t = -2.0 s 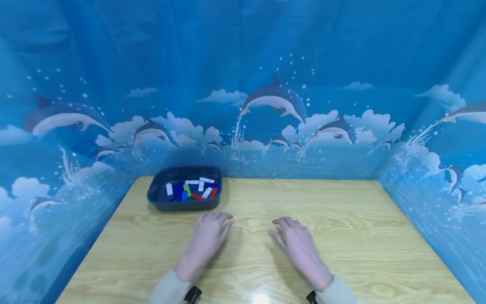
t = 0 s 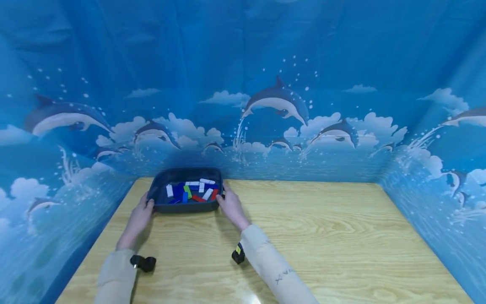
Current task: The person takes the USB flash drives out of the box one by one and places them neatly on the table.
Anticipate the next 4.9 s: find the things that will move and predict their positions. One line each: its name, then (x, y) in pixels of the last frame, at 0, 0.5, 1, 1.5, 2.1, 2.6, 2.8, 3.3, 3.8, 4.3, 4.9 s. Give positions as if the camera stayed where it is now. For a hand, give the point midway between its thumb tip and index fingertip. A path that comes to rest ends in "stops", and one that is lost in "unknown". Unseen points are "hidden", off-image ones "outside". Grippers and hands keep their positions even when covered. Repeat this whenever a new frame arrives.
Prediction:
dark plastic box: (186, 190) (187, 191) (192, 193) (197, 195) (204, 196) (215, 197) (219, 197) (228, 197) (235, 197) (244, 196) (254, 195)
left hand: (149, 195) (151, 197) (154, 198) (160, 199) (167, 200) (177, 200) (182, 200) (190, 200) (198, 200) (208, 198) (219, 197)
right hand: (219, 188) (222, 189) (227, 191) (232, 193) (239, 197) (250, 198) (254, 199) (262, 199) (270, 199) (279, 199) (289, 199)

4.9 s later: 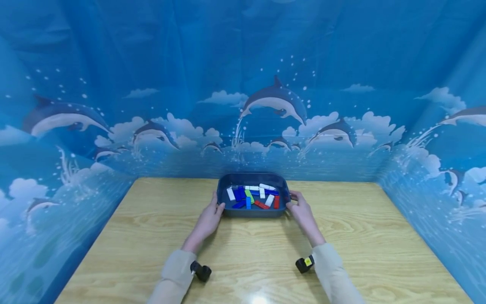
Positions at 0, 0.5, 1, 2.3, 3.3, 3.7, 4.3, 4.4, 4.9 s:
dark plastic box: (253, 195) (259, 194) (259, 194) (259, 206) (259, 212) stops
left hand: (218, 197) (224, 196) (224, 193) (221, 208) (220, 215) stops
right hand: (288, 198) (294, 198) (295, 196) (297, 209) (298, 216) (298, 216) (298, 215) (295, 213) (279, 234)

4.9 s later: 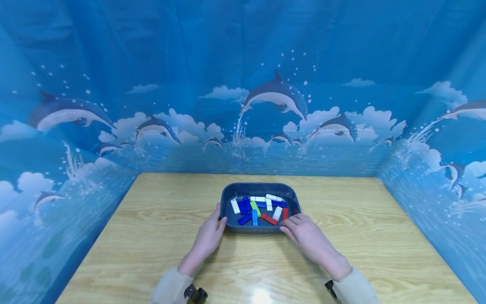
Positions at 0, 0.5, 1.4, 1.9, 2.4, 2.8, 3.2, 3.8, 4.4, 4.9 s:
dark blue USB flash drive: (245, 220) (245, 220) (245, 220) (245, 220) (247, 219) (248, 218) (248, 214) (247, 202) (226, 218) (207, 241)
left hand: (221, 211) (222, 211) (239, 191) (247, 213) (246, 218) (246, 220) (247, 217) (250, 202) (227, 213) (207, 238)

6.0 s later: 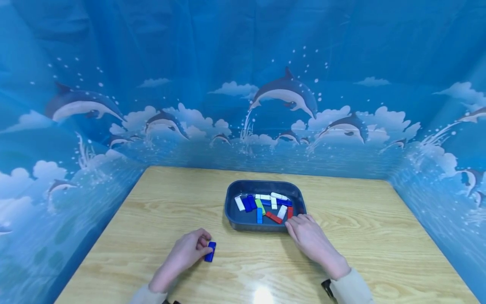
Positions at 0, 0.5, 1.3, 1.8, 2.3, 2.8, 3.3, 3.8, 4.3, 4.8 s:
white USB flash drive: (240, 203) (240, 203) (240, 203) (243, 203) (247, 203) (250, 203) (253, 200) (253, 200) (249, 202) (236, 212)
left hand: (211, 245) (217, 225) (243, 200) (241, 201) (242, 202) (245, 204) (252, 204) (255, 201) (251, 197) (237, 209)

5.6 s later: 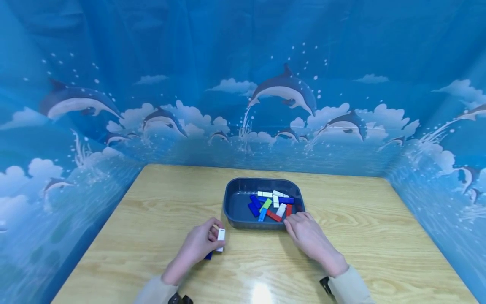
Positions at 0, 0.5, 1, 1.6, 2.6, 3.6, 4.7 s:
white USB flash drive: (221, 240) (220, 245) (218, 252) stops
left hand: (223, 238) (223, 245) (216, 231) (226, 205) (261, 210) (263, 210) (256, 203)

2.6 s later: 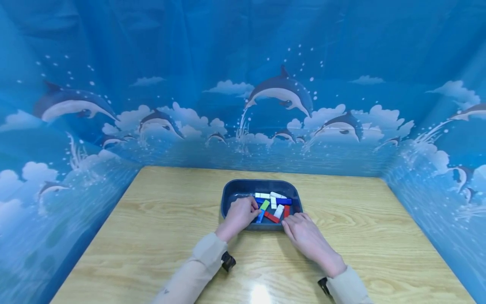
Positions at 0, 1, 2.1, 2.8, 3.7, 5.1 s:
light blue USB flash drive: (260, 216) (263, 207) (253, 209) (237, 237) (227, 249) (224, 257)
left hand: (259, 212) (260, 211) (254, 204) (238, 233) (231, 246) (240, 204)

